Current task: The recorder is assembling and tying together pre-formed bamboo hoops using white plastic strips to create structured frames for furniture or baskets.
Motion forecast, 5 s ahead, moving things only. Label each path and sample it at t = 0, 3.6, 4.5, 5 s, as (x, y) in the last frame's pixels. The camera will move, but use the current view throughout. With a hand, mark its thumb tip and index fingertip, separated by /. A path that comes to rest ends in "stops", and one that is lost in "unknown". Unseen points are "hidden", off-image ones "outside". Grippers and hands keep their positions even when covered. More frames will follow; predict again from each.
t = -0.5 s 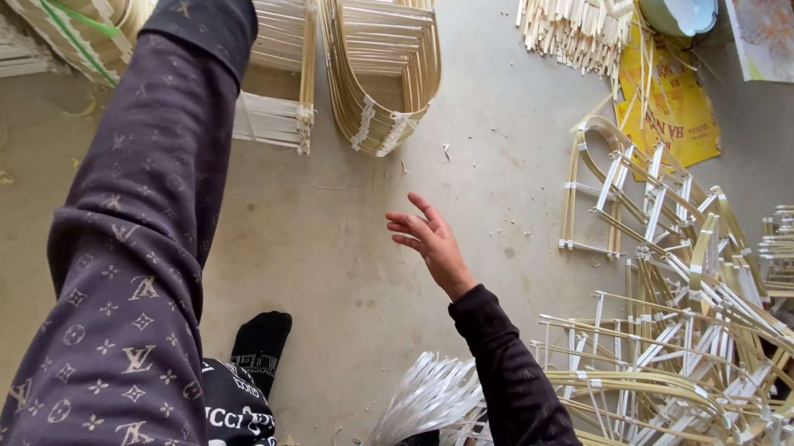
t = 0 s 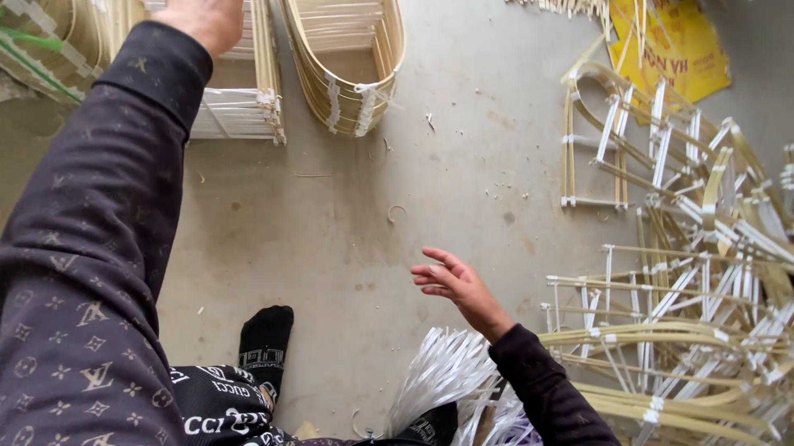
tall stack of bamboo hoops: hidden hidden outside (173, 11)
right hand: (433, 267)/(424, 251) (355, 315)/(347, 307) (393, 329)/(385, 318) (452, 402)/(447, 388)

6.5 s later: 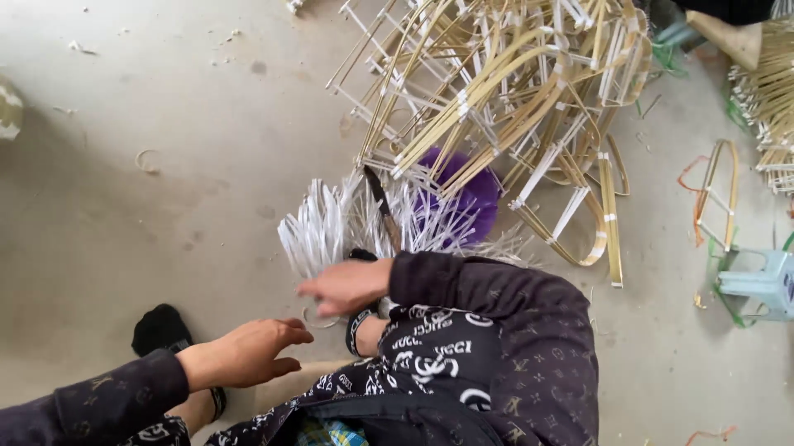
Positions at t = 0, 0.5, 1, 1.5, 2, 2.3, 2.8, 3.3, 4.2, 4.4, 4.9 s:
small bunch of arched bamboo hoops with white ties: (490, 124) (500, 109) (554, 26) (194, 172) (197, 207) (194, 206) (211, 206) (216, 203) (184, 161) (195, 148) (222, 190)
left hand: (290, 366)/(311, 338) (275, 306)/(286, 287) (253, 226)/(247, 191) (149, 151)/(163, 117) (161, 189)/(147, 185) (165, 206)/(144, 184) (170, 210)/(158, 185) (171, 199)/(168, 174) (119, 141)/(111, 126) (131, 131)/(125, 118) (157, 178)/(156, 160)
right hand: (319, 306)/(304, 288) (530, 72)/(532, 80) (533, 75)/(538, 71) (264, 106)/(249, 110) (248, 167)/(255, 150) (252, 195)/(253, 147) (270, 198)/(261, 165) (277, 199)/(282, 170) (270, 153)/(266, 105) (280, 145)/(278, 104) (287, 182)/(288, 149)

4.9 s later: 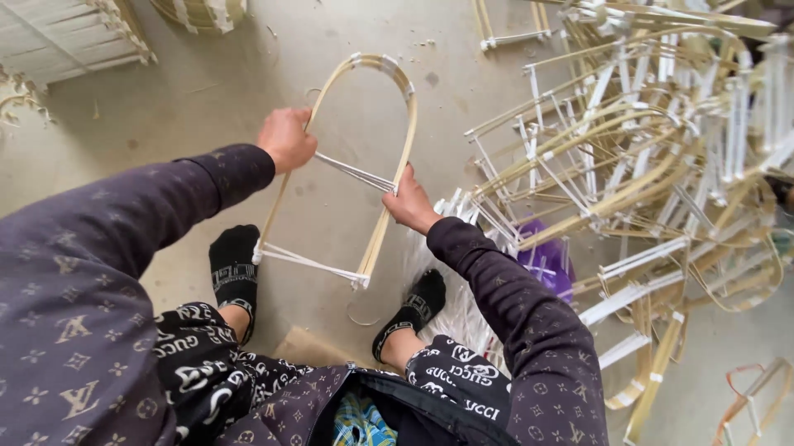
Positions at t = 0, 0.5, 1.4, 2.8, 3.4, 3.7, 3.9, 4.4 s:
small bunch of arched bamboo hoops with white ties: (347, 171) (330, 188) (332, 193) (339, 191) (351, 188) stops
small bunch of arched bamboo hoops with white ties: (583, 173) (583, 173) (583, 173) (583, 173) (610, 197) (621, 186) (651, 191) (530, 153)
left hand: (305, 135)/(310, 121) (288, 167)/(295, 150) (290, 171)/(294, 144) (295, 168)/(299, 142) (278, 140)/(266, 112) (295, 128)/(294, 100) (320, 117)/(324, 91) (375, 108)/(381, 86)
right hand: (390, 191)/(404, 165) (368, 207)/(383, 176) (370, 214)/(390, 181) (372, 214)/(398, 182) (618, 223)/(645, 231) (654, 211)/(651, 217) (685, 185)/(672, 187) (551, 141)/(538, 146)

